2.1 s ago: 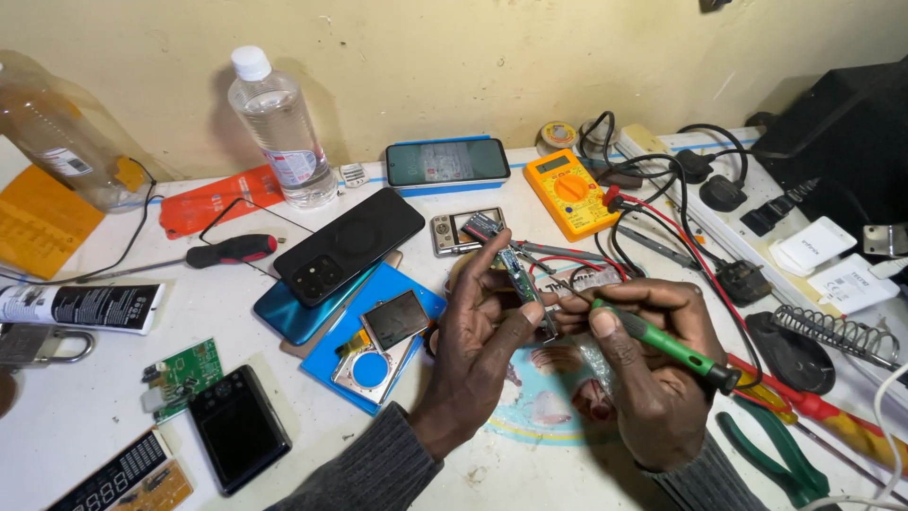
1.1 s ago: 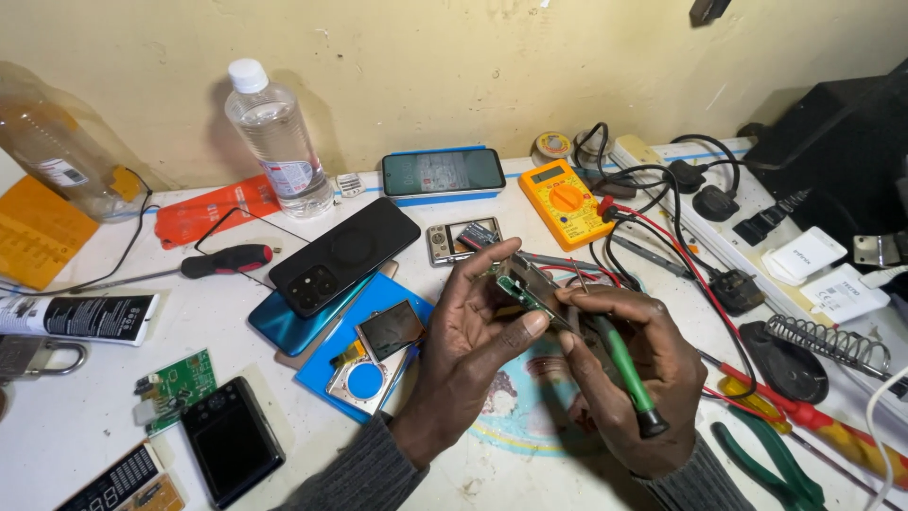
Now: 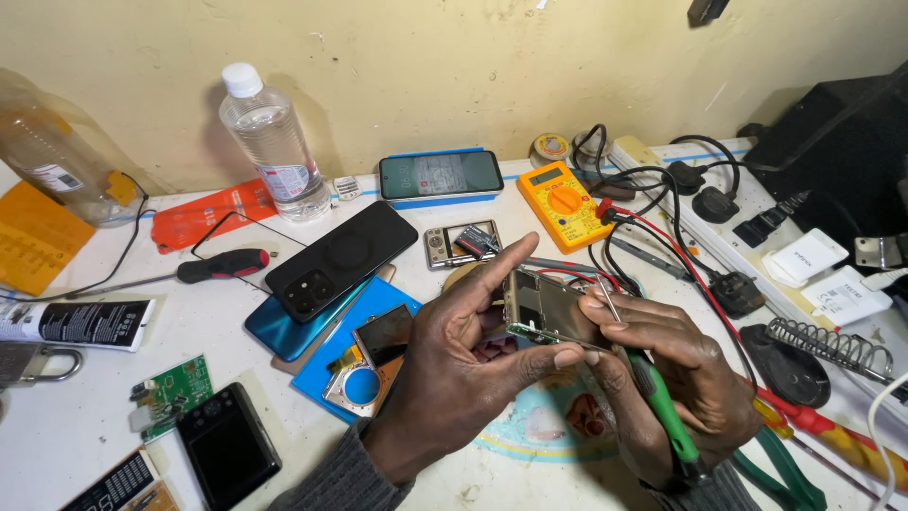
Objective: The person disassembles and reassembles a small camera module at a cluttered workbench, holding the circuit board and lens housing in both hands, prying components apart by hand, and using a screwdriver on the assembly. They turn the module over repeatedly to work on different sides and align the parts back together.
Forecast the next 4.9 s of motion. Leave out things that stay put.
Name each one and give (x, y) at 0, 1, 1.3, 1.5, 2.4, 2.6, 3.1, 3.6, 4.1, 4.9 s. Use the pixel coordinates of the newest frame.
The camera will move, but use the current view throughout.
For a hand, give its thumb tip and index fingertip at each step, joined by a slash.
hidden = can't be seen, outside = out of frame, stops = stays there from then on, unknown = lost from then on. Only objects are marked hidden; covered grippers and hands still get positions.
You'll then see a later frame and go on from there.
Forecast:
camera module with green circuit board and metal frame: (553, 312) (569, 307) (571, 294) (565, 301) (566, 310) (567, 310) (582, 309) (575, 305) (578, 322) (572, 316)
green and black precision screwdriver: (651, 389) (645, 379) (661, 354) (669, 337) (682, 350) (686, 351) (704, 355) (678, 361) (661, 363) (654, 383)
left hand: (573, 352)/(537, 235) (521, 281)/(560, 257) (519, 287)/(552, 270) (530, 306)/(552, 267) (551, 319)/(559, 279) (552, 319)/(560, 279) (563, 345)/(554, 241) (569, 342)/(553, 250) (589, 370)/(575, 262) (584, 357)/(561, 275)
right hand: (602, 349)/(613, 329) (594, 343)/(636, 324) (591, 322)/(649, 295) (613, 311)/(631, 283) (616, 322)/(646, 294) (616, 322)/(649, 295) (635, 338)/(676, 305) (617, 346)/(651, 310) (609, 363)/(626, 318) (610, 352)/(609, 324)

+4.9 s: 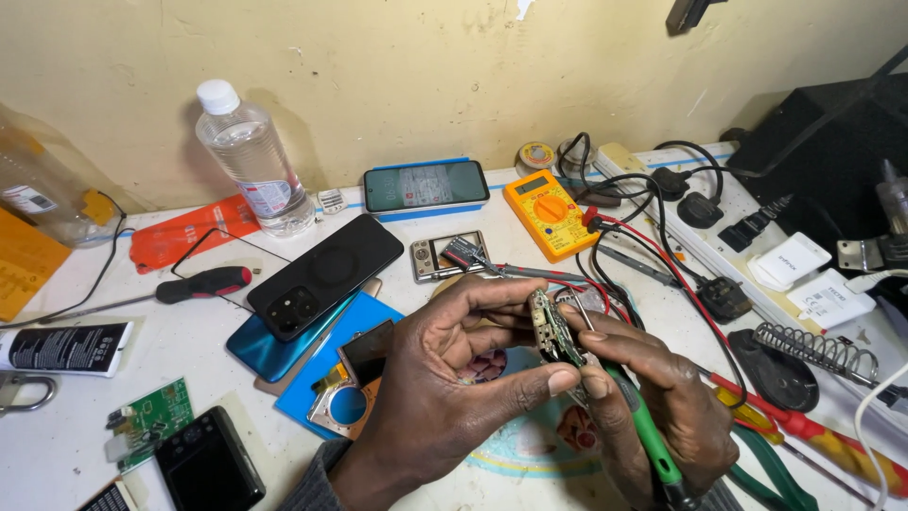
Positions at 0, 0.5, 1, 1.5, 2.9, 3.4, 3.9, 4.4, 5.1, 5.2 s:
camera module with green circuit board and metal frame: (556, 334) (558, 335) (487, 290) (481, 303) (526, 353) (530, 360) (531, 364) (531, 368) (541, 372) (541, 380)
green and black precision screwdriver: (636, 412) (641, 424) (663, 353) (506, 507) stops
thin metal tweezers: hidden hidden (558, 350) (545, 345) (591, 336) hidden hidden hidden hidden hidden
left hand: (569, 377)/(544, 292) (560, 373)/(550, 282) (466, 281)/(482, 222) (454, 277)/(484, 257) (569, 378)/(523, 309) (566, 378)/(532, 319) (567, 385)/(535, 323) (566, 384)/(530, 332) (528, 327)/(538, 321) (526, 323)/(523, 316)
right hand: (596, 370)/(594, 340) (591, 378)/(592, 340) (610, 316)/(609, 286) (547, 364)/(562, 361) (612, 346)/(640, 345) (601, 354)/(628, 364) (594, 358)/(615, 371) (584, 387)/(590, 383) (591, 341)/(617, 348) (591, 342)/(615, 343)

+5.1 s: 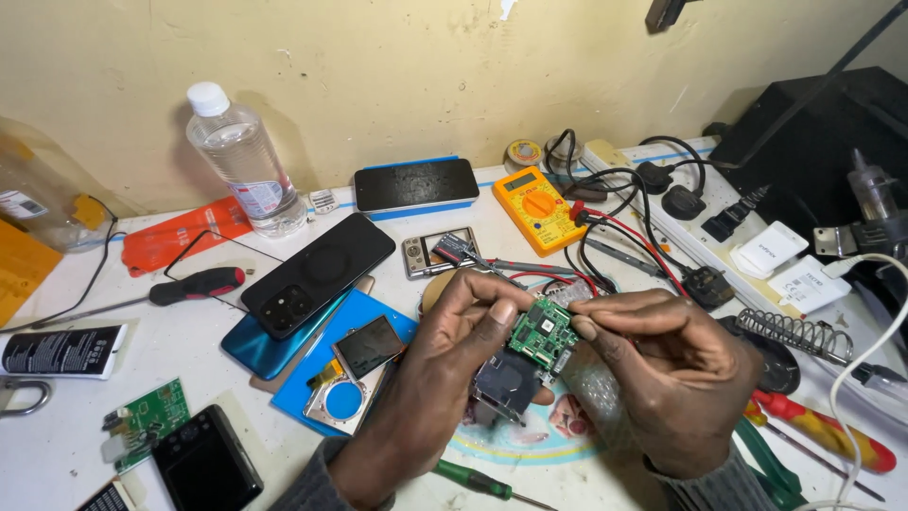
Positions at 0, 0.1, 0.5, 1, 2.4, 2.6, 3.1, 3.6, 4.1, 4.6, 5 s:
camera module with green circuit board and metal frame: (528, 355) (528, 363) (552, 353) (535, 338) (514, 333) (523, 328) (532, 336) (531, 347) stops
thin metal tweezers: hidden hidden (577, 316) (569, 332) hidden hidden (627, 335) (589, 331) (587, 342) (578, 358) (573, 355)
left hand: (513, 312)/(524, 307) (512, 308)/(510, 303) (528, 315)/(559, 295) (522, 313)/(520, 278) (525, 339)/(491, 297) (529, 336)/(488, 278) (497, 309)/(537, 274) (512, 314)/(539, 279) (562, 384)/(563, 287) (558, 393)/(552, 282) (563, 394)/(545, 282)
right hand: (575, 324)/(599, 330) (576, 326)/(598, 325) (601, 310)/(620, 308) (579, 344)/(604, 344) (530, 383)/(538, 387) (564, 367)/(585, 384) (608, 336)/(632, 343) (612, 340)/(638, 353) (611, 353)/(638, 364) (602, 370)/(636, 382) (597, 367)/(635, 383)

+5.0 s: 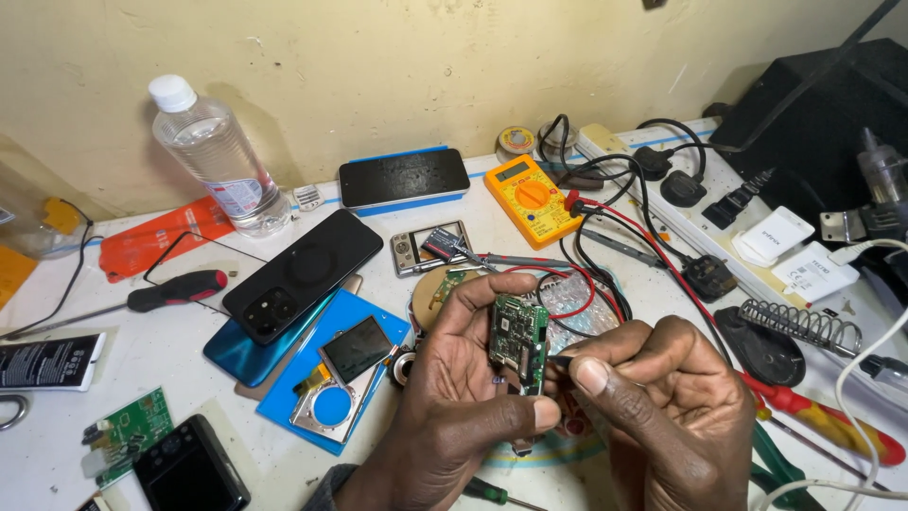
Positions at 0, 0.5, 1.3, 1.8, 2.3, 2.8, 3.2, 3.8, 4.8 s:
camera module with green circuit board and metal frame: (519, 358) (514, 353) (507, 347) (511, 349) (513, 354) (514, 367) (524, 374) (529, 376) (522, 370)
thin metal tweezers: (563, 362) (556, 361) (546, 358) (546, 359) (547, 360) (548, 361) (553, 357) (551, 356) (611, 413)
left hand: (553, 407)/(533, 283) (555, 394)/(528, 286) (547, 393)/(519, 282) (542, 395)/(529, 282) (530, 400)/(536, 287) (536, 398)/(542, 291) (545, 413)/(556, 296) (547, 420)/(560, 299) (529, 427)/(564, 314)
right hand: (590, 375)/(630, 392) (580, 375)/(621, 394) (566, 372)/(597, 390) (540, 372)/(576, 401) (534, 379)/(567, 406) (571, 375)/(608, 391) (579, 368)/(623, 386) (580, 367)/(613, 384) (562, 398)/(604, 409)

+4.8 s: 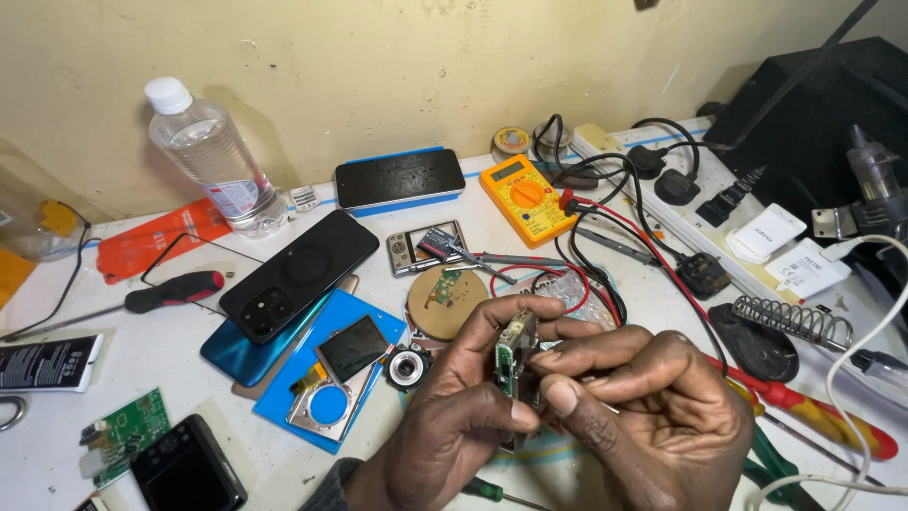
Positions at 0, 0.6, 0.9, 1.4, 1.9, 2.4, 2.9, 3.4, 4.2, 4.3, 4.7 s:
camera module with green circuit board and metal frame: (515, 365) (519, 364) (522, 363) (525, 356) (544, 363) (541, 363) (540, 360) (533, 353) (523, 359) stops
thin metal tweezers: (603, 406) hidden hidden hidden (574, 338) (562, 357) (560, 352) (576, 378) (609, 430) (611, 431) (604, 418)
left hand: (523, 421)/(558, 309) (523, 434)/(561, 312) (537, 433)/(556, 313) (562, 404)/(549, 302) (567, 412)/(539, 265) (561, 398)/(537, 300) (560, 397)/(536, 302) (552, 391)/(534, 299) (537, 406)/(520, 313) (541, 406)/(521, 315) (542, 419)/(540, 324)
right hand: (555, 392)/(596, 402) (549, 402)/(595, 413) (542, 405)/(593, 416) (563, 453)/(568, 425) (573, 359)/(624, 381) (585, 370)/(628, 382) (586, 368)/(621, 376) (554, 370)/(597, 392) (551, 404)/(598, 426) (552, 403)/(595, 426) (543, 406)/(591, 426)

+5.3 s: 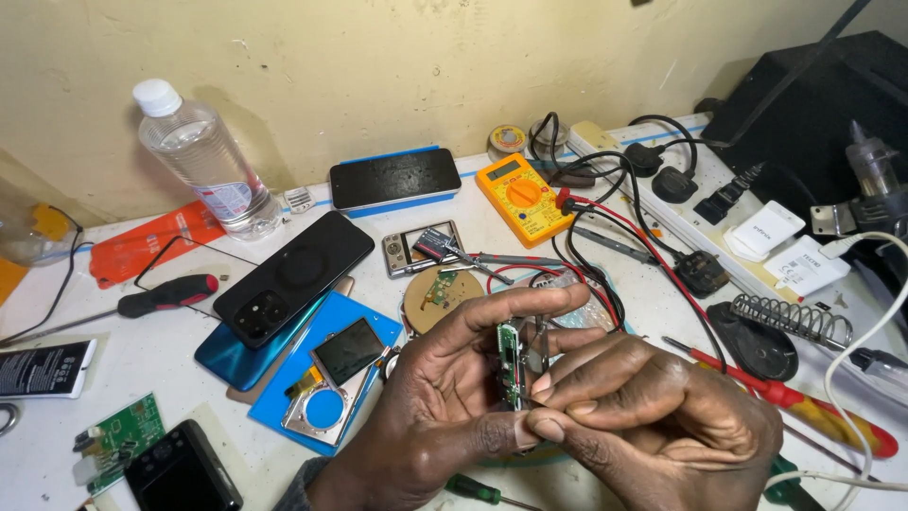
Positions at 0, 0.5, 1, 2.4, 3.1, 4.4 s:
camera module with green circuit board and metal frame: (516, 368) (514, 356) (504, 335) (460, 326) (453, 344) (455, 344)
thin metal tweezers: (604, 412) (606, 404) hidden (511, 327) (484, 353) (481, 367)
left hand: (546, 428)/(568, 299) (547, 410)/(537, 287) (546, 384)/(522, 260) (479, 331)/(437, 287) (475, 374)/(429, 293) (449, 348)/(435, 296)
right hand: (532, 421)/(587, 434) (553, 398)/(596, 410) (552, 373)/(596, 390) (540, 324)/(553, 321) (498, 364)/(520, 367) (485, 373)/(499, 384)

